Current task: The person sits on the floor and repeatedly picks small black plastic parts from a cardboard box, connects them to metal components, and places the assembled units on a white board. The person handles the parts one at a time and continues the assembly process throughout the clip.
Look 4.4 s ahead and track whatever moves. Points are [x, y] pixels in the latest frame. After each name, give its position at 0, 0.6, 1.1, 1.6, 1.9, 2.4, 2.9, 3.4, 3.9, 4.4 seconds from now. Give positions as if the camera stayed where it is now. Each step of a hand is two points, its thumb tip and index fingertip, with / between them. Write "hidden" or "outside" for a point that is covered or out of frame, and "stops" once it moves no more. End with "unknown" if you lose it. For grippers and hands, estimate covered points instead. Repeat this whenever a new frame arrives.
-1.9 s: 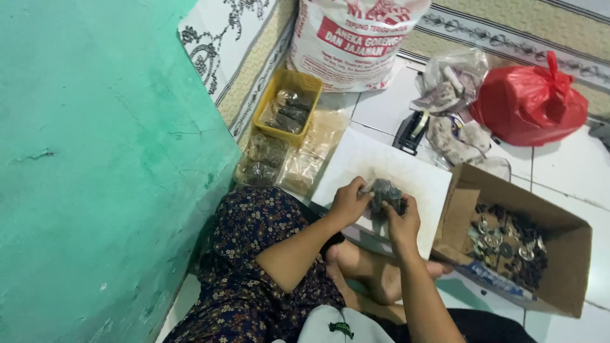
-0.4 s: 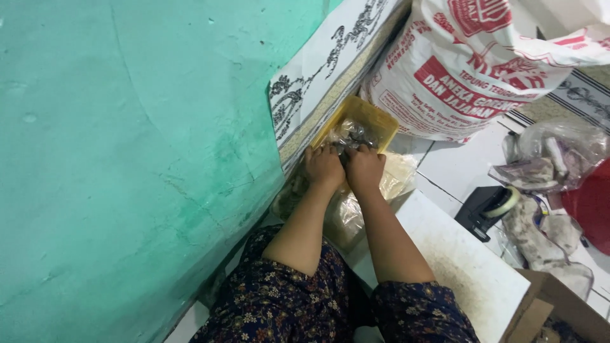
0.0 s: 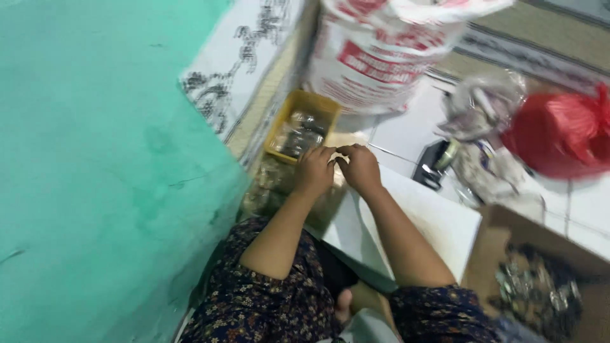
left hand: [332, 163]/[335, 150] [528, 298]/[537, 289] [513, 289]/[514, 292] [511, 265]/[532, 256] [505, 262]/[528, 244] [505, 263]/[521, 256] [517, 273]/[521, 269] [536, 299]/[546, 283] [531, 284]/[531, 277] [542, 293]/[543, 284]
right hand: [340, 159]/[338, 152] [579, 316]/[580, 305] [543, 305]/[540, 306] [542, 293]/[547, 290] [481, 254]/[482, 233] [507, 264]/[510, 252] [559, 306]/[564, 298] [562, 303]/[566, 291] [531, 282]/[530, 276] [535, 283]/[534, 279]

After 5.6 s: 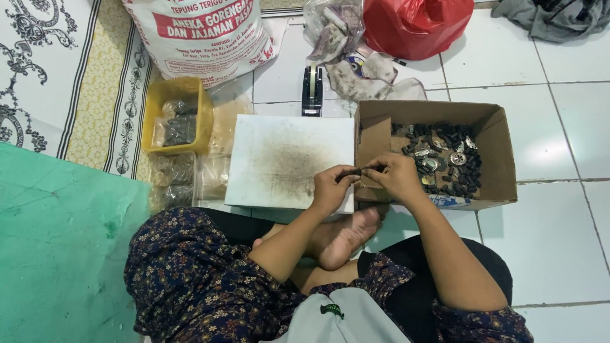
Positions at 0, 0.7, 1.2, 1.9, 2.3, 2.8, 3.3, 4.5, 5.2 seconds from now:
small black plastic part: [360, 171] [364, 175] [360, 175] [278, 150] [264, 159] [268, 164] stops
left hand: [355, 177]/[358, 170] [358, 178]/[360, 170] [357, 177]/[358, 170] [276, 158]/[274, 147] [259, 162]/[260, 153] [257, 163]/[253, 145] [373, 143]/[377, 130] [403, 142]/[402, 139] [414, 138]/[408, 134]
right hand: [369, 170]/[368, 165] [369, 175]/[369, 171] [361, 179]/[363, 175] [280, 154]/[280, 148] [264, 164]/[263, 156] [270, 168]/[268, 158] [414, 147]/[418, 136] [423, 144]/[422, 140] [426, 141]/[429, 137]

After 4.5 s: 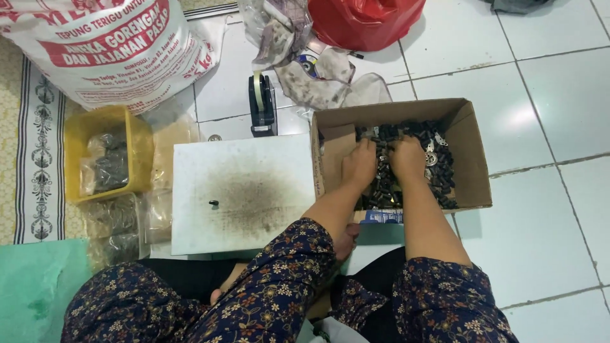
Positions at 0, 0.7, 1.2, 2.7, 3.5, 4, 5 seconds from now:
small black plastic part: hidden [372, 148] [350, 179] [348, 205] [348, 205] [309, 198] [217, 198]
left hand: [372, 155]/[370, 151] [381, 154]/[375, 149] [349, 191]/[346, 179] [343, 209]/[342, 206] [344, 210]/[342, 208] [297, 208]/[302, 202] [181, 200]/[188, 190]
right hand: [394, 152]/[392, 148] [396, 152]/[398, 147] [378, 186]/[389, 176] [348, 227]/[349, 214] [345, 219]/[349, 210] [303, 221]/[307, 209] [209, 205]/[206, 199]

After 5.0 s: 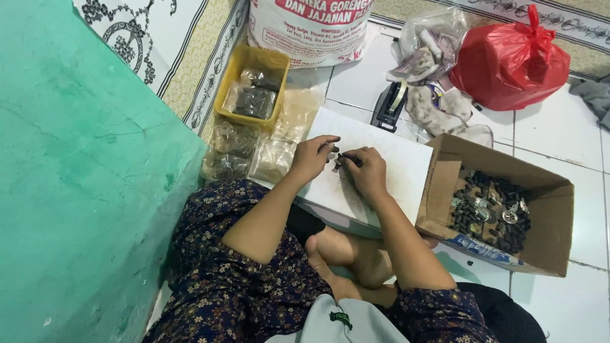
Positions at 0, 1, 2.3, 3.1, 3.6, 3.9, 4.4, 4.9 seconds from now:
small black plastic part: hidden hidden [476, 187] [457, 200] [432, 208] [422, 206] [410, 210] [409, 213]
left hand: [332, 144]/[338, 139] [455, 165]/[464, 157] [481, 190]/[480, 189] [474, 210]/[471, 197] [437, 218]/[437, 194] [425, 216]/[425, 192] [412, 216]/[417, 194] [411, 218]/[416, 193]
right hand: [346, 159]/[346, 153] [443, 172]/[444, 166] [486, 196]/[489, 192] [495, 205]/[502, 197] [450, 214]/[458, 205] [437, 211]/[440, 204] [421, 214]/[422, 205] [415, 217]/[415, 210]

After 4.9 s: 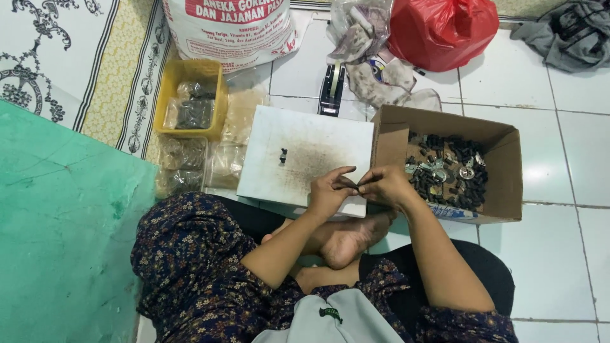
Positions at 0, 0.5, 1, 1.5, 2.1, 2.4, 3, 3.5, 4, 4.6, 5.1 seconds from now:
small black plastic part: [357, 189] [349, 184] [299, 141] [286, 142] stops
small black plastic part: hidden hidden hidden hidden hidden hidden hidden hidden hidden [431, 151] [360, 180]
left hand: [355, 193]/[354, 169] [343, 191]/[340, 168] [289, 148]/[286, 134] [273, 134]/[275, 128] [276, 139]/[277, 130] [277, 135]/[275, 126] [305, 138]/[307, 128] [416, 164]/[418, 160] [416, 157]/[418, 154] [427, 153]/[428, 154] [363, 185]/[363, 172]
right hand: [359, 191]/[359, 184] [346, 188]/[348, 183] [295, 147]/[295, 140] [287, 143]/[287, 136] [285, 145]/[285, 136] [295, 144]/[292, 134] [433, 162]/[437, 161] [448, 187]/[452, 181] [427, 162]/[426, 157] [433, 161]/[434, 156] [401, 163]/[404, 158]

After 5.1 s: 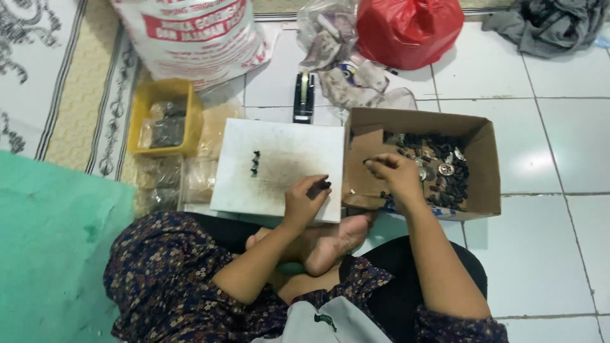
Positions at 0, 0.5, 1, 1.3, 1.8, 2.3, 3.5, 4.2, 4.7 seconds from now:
small black plastic part: [325, 185] [314, 193] [315, 192] [313, 192] [319, 194] [320, 197] [323, 200] [312, 199] [229, 151]
left hand: [329, 189]/[327, 176] [312, 197]/[312, 190] [312, 199]/[309, 187] [311, 199]/[308, 188] [317, 197]/[311, 182] [316, 200]/[313, 185] [318, 202]/[314, 184] [307, 200]/[305, 189] [230, 153]/[229, 144]
right hand: [365, 164]/[369, 159] [326, 190]/[329, 184] [324, 190]/[324, 185] [321, 191]/[321, 188] [325, 193]/[325, 188] [324, 195]/[324, 190] [325, 200]/[328, 195] [314, 207]/[315, 194] [270, 160]/[272, 152]

